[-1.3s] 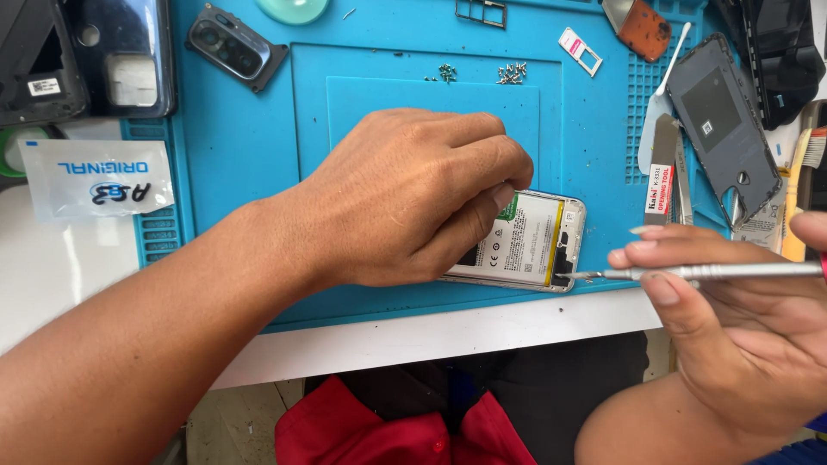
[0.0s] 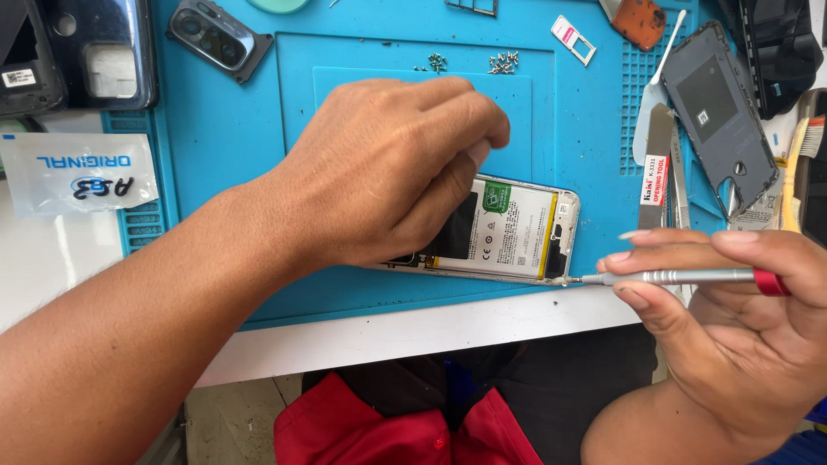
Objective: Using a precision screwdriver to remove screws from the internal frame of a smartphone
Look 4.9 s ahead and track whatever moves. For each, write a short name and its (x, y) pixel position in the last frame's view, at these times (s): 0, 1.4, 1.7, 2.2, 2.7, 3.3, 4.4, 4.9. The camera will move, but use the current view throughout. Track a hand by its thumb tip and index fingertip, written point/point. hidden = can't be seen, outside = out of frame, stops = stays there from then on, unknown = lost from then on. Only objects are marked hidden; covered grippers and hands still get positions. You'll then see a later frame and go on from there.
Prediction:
left hand: (473, 150)/(492, 142) (394, 2)/(447, 22) (394, 2)/(447, 12) (398, 4)/(447, 15) (396, 3)/(449, 18) (403, 10)/(454, 23) (410, 12)/(454, 32) (407, 13)/(456, 34)
right hand: (623, 281)/(731, 245) (646, 289)/(713, 243) stops

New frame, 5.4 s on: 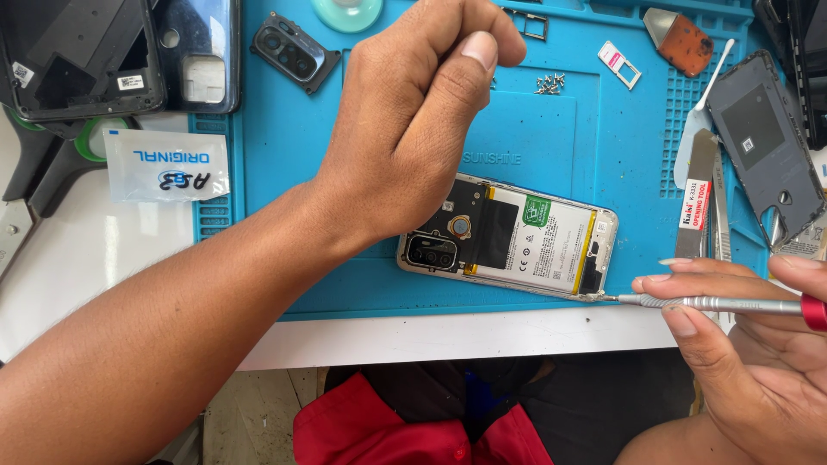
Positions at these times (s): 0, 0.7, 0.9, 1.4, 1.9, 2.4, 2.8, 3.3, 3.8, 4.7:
left hand: (485, 42)/(516, 61) (481, 44)/(516, 63) (479, 46)/(518, 66) (478, 43)/(518, 59) (478, 42)/(517, 60) (452, 27)/(510, 47) (461, 33)/(509, 45) (470, 39)/(515, 60) (472, 43)/(520, 64) (474, 45)/(514, 62)
right hand: (683, 309)/(764, 261) (681, 309)/(755, 260) (681, 309)/(759, 260) (677, 308)/(756, 258) (679, 308)/(760, 261) (679, 311)/(757, 261) (681, 309)/(759, 265) (697, 304)/(772, 242) (757, 326)/(807, 243) (740, 312)/(790, 263)

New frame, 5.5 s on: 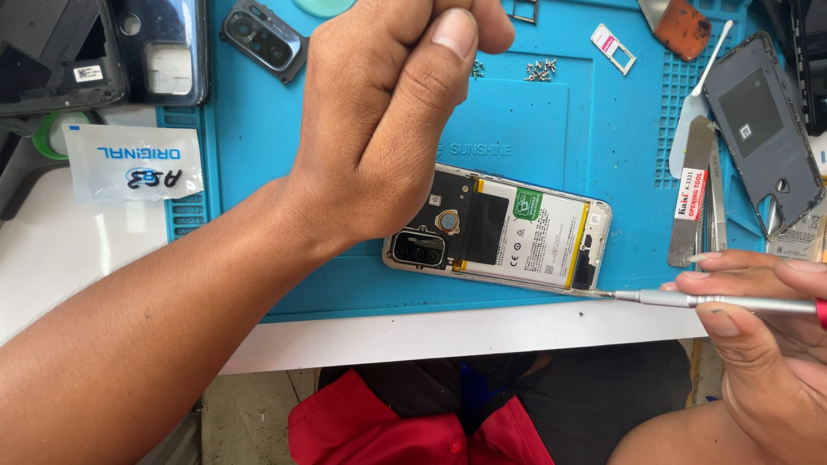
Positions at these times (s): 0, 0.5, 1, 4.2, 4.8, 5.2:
silver precision screwdriver with red cap: (721, 302) (722, 297) (721, 298) hidden hidden (699, 355)
left hand: (452, 24)/(500, 47) (453, 22)/(504, 43) (458, 18)/(505, 39) (400, 100)/(416, 106) stops
right hand: (722, 300)/(778, 264) (712, 287)/(779, 256) (707, 284)/(773, 273) unknown

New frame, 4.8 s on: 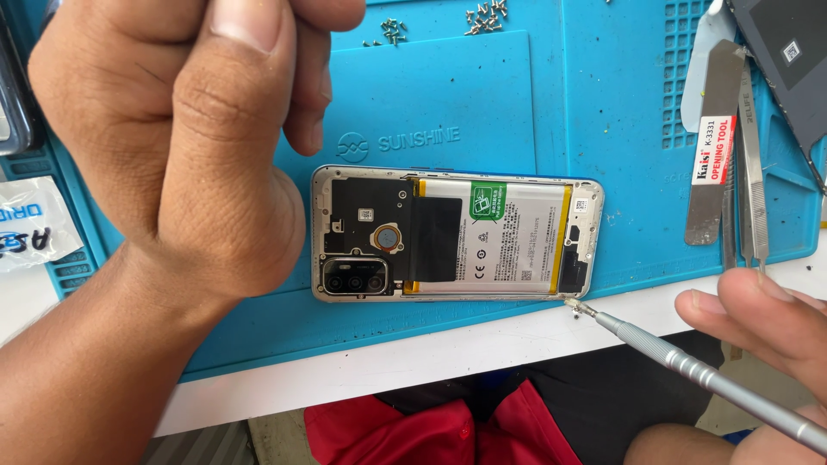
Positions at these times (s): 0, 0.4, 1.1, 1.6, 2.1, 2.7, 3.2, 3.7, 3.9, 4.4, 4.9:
silver precision screwdriver with red cap: hidden (715, 371) (712, 364) (718, 343) (733, 323) (736, 307) (736, 303) (735, 305) (738, 302) (736, 319) (718, 320)
left hand: (355, 76)/(379, 79) (350, 70)/(374, 73) (334, 64)/(360, 65) (327, 67)/(354, 68) outside/(357, 12) (224, 26)/(349, 42) (203, 81)/(339, 77) (203, 84)/(338, 82) (205, 78)/(338, 75) (202, 81)/(338, 80) (109, 44)/(276, 50)

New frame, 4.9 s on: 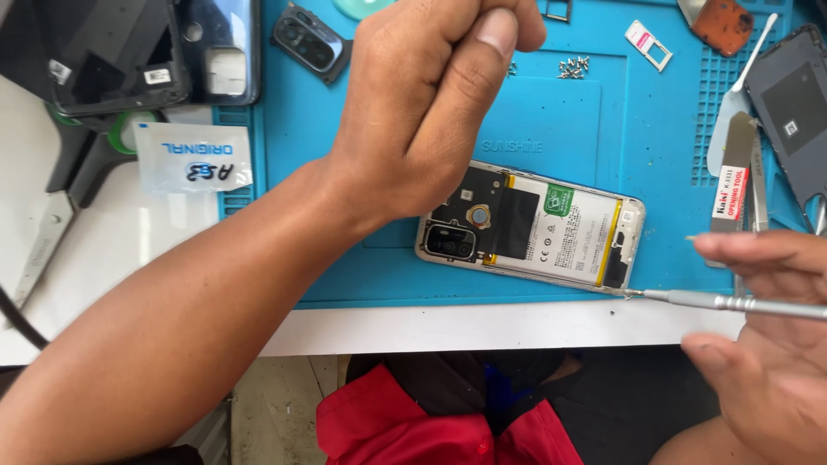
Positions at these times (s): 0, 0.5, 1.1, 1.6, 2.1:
right hand: (705, 317)/(734, 264) (700, 310)/(712, 256) (704, 318)/(722, 258) (711, 313)/(711, 268) (711, 294)/(725, 274)

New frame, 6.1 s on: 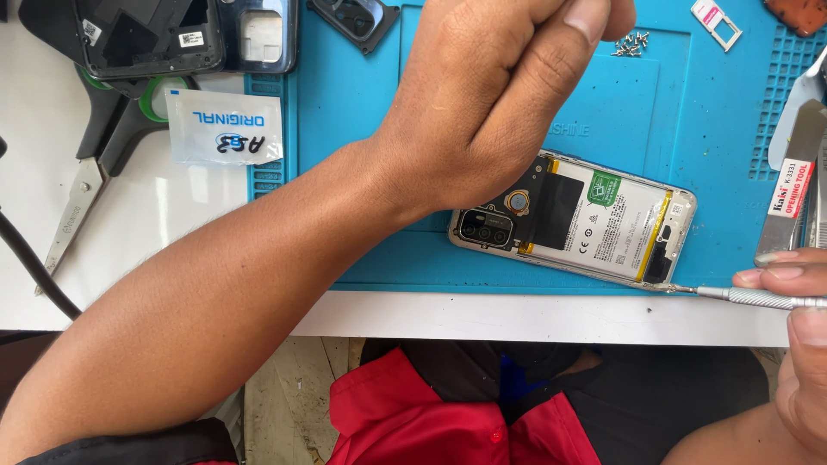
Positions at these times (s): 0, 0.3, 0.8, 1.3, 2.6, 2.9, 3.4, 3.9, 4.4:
silver precision screwdriver with red cap: (784, 302) (783, 304) (781, 307) (788, 299) (794, 303) (795, 303) (814, 303) outside outside
right hand: (808, 316)/(769, 280) (809, 319)/(768, 283) (807, 312)/(764, 286) (764, 315)/(786, 259) (763, 321)/(775, 259) (768, 306)/(782, 275) (784, 300)/(795, 286) (787, 289)/(790, 291) (822, 247)/outside

